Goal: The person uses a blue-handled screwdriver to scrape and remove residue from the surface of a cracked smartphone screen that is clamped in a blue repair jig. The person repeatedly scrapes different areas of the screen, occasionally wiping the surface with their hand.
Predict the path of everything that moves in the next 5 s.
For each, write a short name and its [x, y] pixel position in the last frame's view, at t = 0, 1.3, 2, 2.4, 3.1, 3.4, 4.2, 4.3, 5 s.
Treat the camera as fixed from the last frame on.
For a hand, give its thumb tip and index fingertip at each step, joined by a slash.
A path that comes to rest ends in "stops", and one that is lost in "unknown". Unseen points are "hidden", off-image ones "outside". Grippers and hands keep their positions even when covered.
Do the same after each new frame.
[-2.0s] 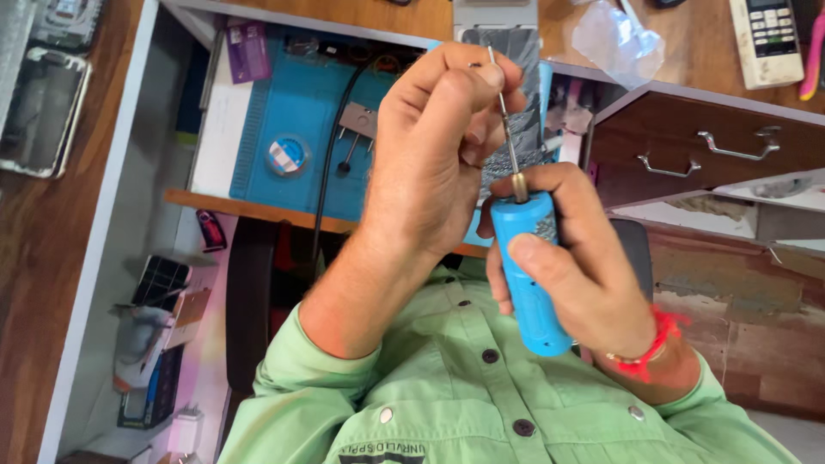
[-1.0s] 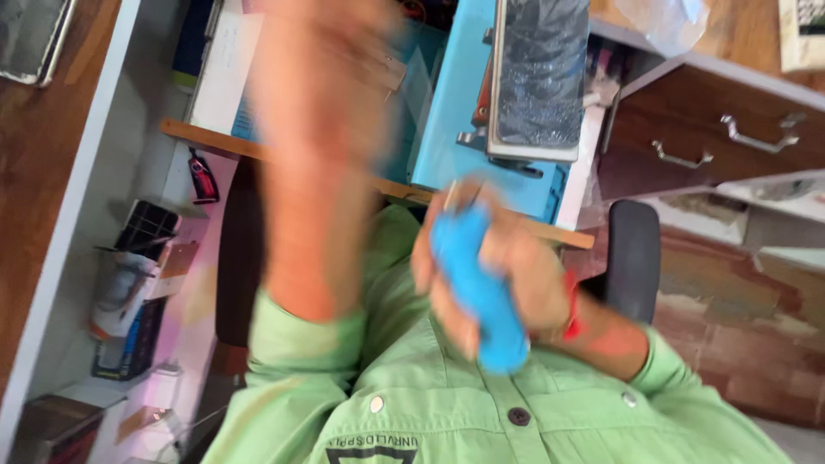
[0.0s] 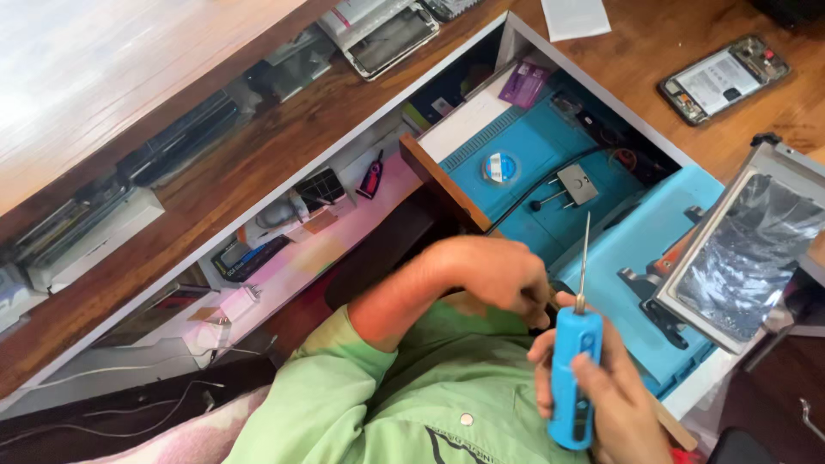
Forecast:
blue-handled electric screwdriver: [575, 366] [575, 294] [578, 296] [581, 298] [636, 430] outside [822, 428] [824, 431] outside
left hand: [525, 313]/[529, 315] [597, 198]/[602, 188] [603, 201]/[608, 190] [605, 202]/[610, 191] [589, 198]/[583, 214] [672, 311]/[694, 290] [732, 428]/[735, 358] [729, 430]/[736, 359] [732, 445]/[735, 364]
right hand: [578, 355]/[563, 300] [573, 334]/[562, 256] [574, 339]/[570, 252] [582, 331]/[571, 254] [636, 453]/[640, 376] [799, 448]/outside [795, 455]/[775, 380] [797, 460]/[776, 382] outside/[766, 393]

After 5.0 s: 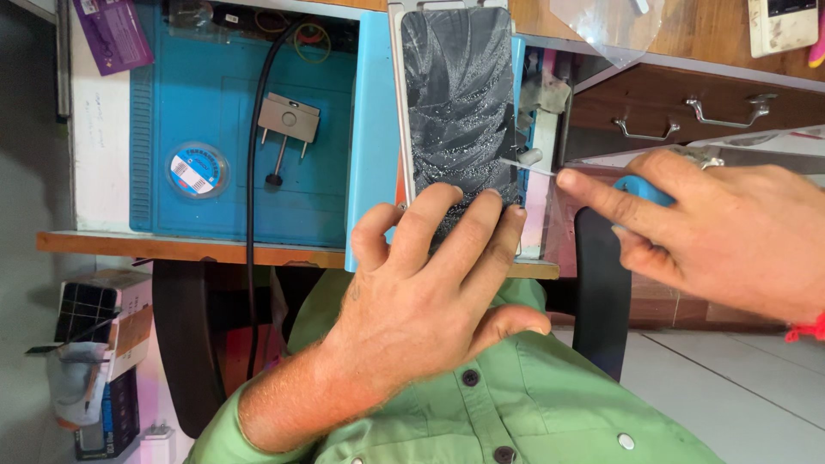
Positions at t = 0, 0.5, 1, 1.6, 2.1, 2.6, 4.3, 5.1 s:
blue-handled electric screwdriver: [638, 191] [638, 199] [638, 199] [640, 201] [640, 187] [641, 182] [623, 198] [626, 201]
left hand: [546, 319]/[506, 219] [546, 325]/[505, 230] [547, 333]/[506, 224] [546, 333]/[508, 227] [452, 183]/[430, 131] outside/[343, 6] unknown
right hand: [627, 238]/[565, 179] [628, 246]/[567, 191] [629, 242]/[562, 194] [632, 241]/[566, 195] [630, 231]/[568, 185] [633, 216]/[569, 176] [611, 243]/[551, 197] [615, 244]/[551, 201]

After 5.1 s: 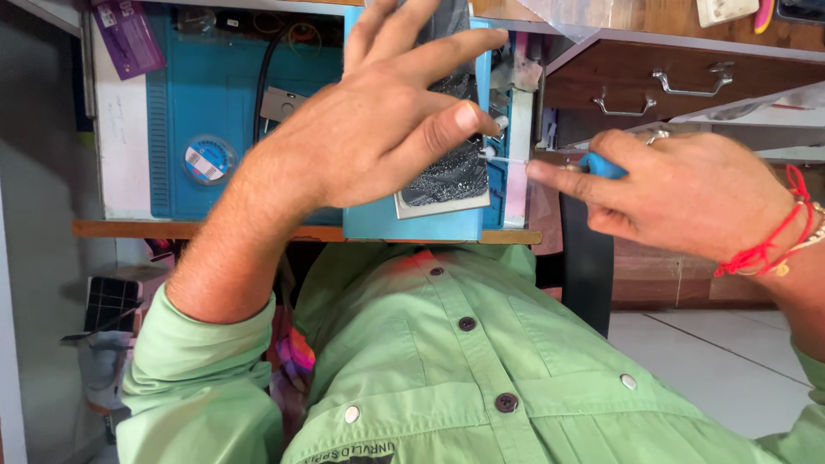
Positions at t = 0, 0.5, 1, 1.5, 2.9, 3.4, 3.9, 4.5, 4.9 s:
blue-handled electric screwdriver: [599, 165] [599, 178] [602, 179] [603, 183] [601, 186] [601, 192] [599, 161] [596, 179] [596, 182]
left hand: [470, 118]/[483, 127] [471, 129]/[470, 131] [470, 137]/[443, 136] [476, 152]/[463, 151] [478, 179]/[470, 153] [482, 199]/[469, 139] [469, 266]/[437, 212] [407, 187]/[415, 175] [405, 178]/[425, 152]
right hand: [595, 209]/[528, 170] [598, 220]/[529, 183] [600, 219]/[532, 181] [602, 230]/[526, 185] [596, 231]/[528, 187] [598, 229]/[533, 186] [594, 205]/[532, 157] [592, 220]/[530, 173] [592, 228]/[525, 177]

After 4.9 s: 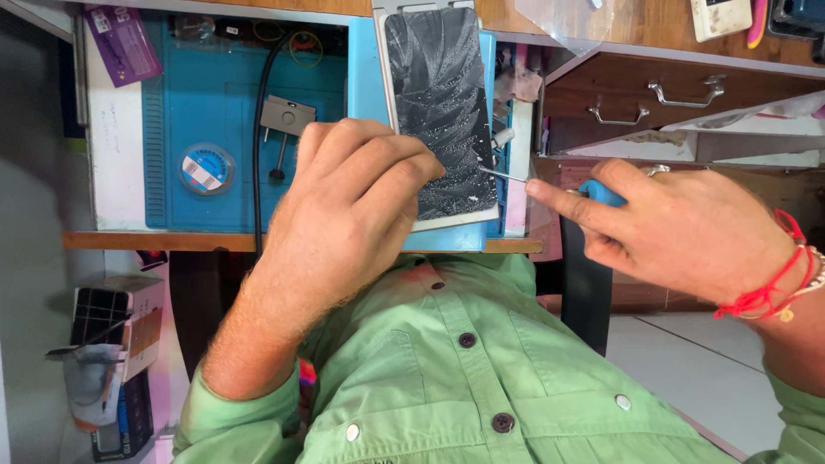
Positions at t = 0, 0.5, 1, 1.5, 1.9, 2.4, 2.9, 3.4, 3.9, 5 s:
blue-handled electric screwdriver: [599, 193] [598, 200] [598, 203] [596, 206] [596, 212] [593, 219] [595, 219] [592, 229] [591, 224] [592, 240]
left hand: [410, 190]/[432, 166] [432, 185]/[461, 153] [450, 186]/[474, 157] [460, 183]/[480, 167] [458, 189]/[481, 172] [458, 191]/[483, 179] [457, 193]/[477, 174] [454, 218]/[483, 181] [445, 238]/[449, 219] [464, 238]/[467, 162]
right hand: [594, 239]/[529, 187] [595, 248]/[528, 195] [595, 250]/[527, 199] [593, 251]/[525, 202] [593, 254]/[526, 209] [591, 259]/[526, 212] [592, 258]/[533, 215] [592, 270]/[533, 223] [588, 263]/[530, 213] [589, 281]/[526, 230]

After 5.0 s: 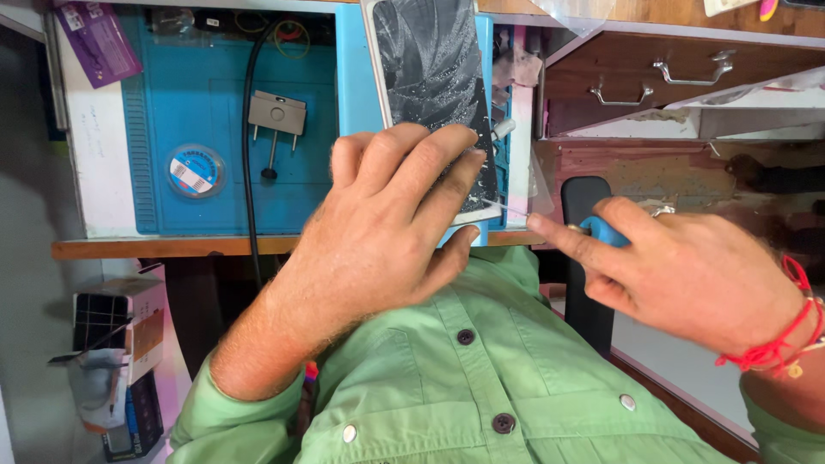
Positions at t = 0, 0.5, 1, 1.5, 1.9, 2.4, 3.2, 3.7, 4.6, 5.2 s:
blue-handled electric screwdriver: [599, 231] [598, 232] [594, 236] [595, 242] [595, 242] [596, 201] [598, 209] [597, 210] [597, 211] [602, 218]
left hand: [468, 234]/[470, 156] [465, 238]/[475, 162] [469, 244]/[477, 162] [470, 252]/[474, 162] [472, 257]/[478, 169] [463, 262]/[437, 230] [427, 239]/[368, 236] [407, 213]/[379, 197] [406, 212]/[374, 212] [406, 212]/[378, 212]
right hand: [597, 272]/[531, 222] [596, 273]/[530, 223] [593, 275]/[531, 228] [592, 282]/[527, 233] [592, 284]/[531, 236] [583, 239]/[534, 177] [590, 241]/[529, 188] [590, 244]/[529, 193] [589, 244]/[529, 192] [590, 253]/[533, 204]

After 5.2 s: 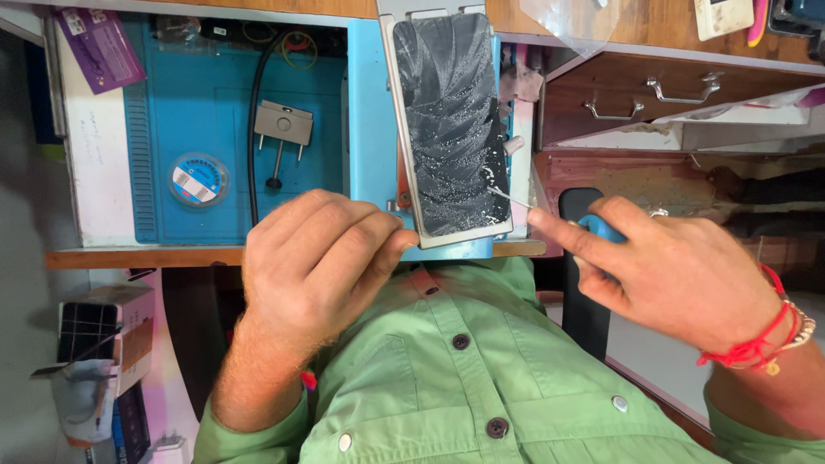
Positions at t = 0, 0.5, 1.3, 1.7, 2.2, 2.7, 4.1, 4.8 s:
blue-handled electric screwdriver: [598, 229] [593, 234] [595, 239] [593, 247] [588, 250] [587, 251] [601, 236] [600, 232]
right hand: [586, 263]/[532, 215] [586, 267]/[529, 221] [584, 276]/[533, 221] [585, 278]/[534, 228] [579, 283]/[523, 233] [579, 282]/[523, 234] [588, 266]/[543, 216] [594, 263]/[545, 221]

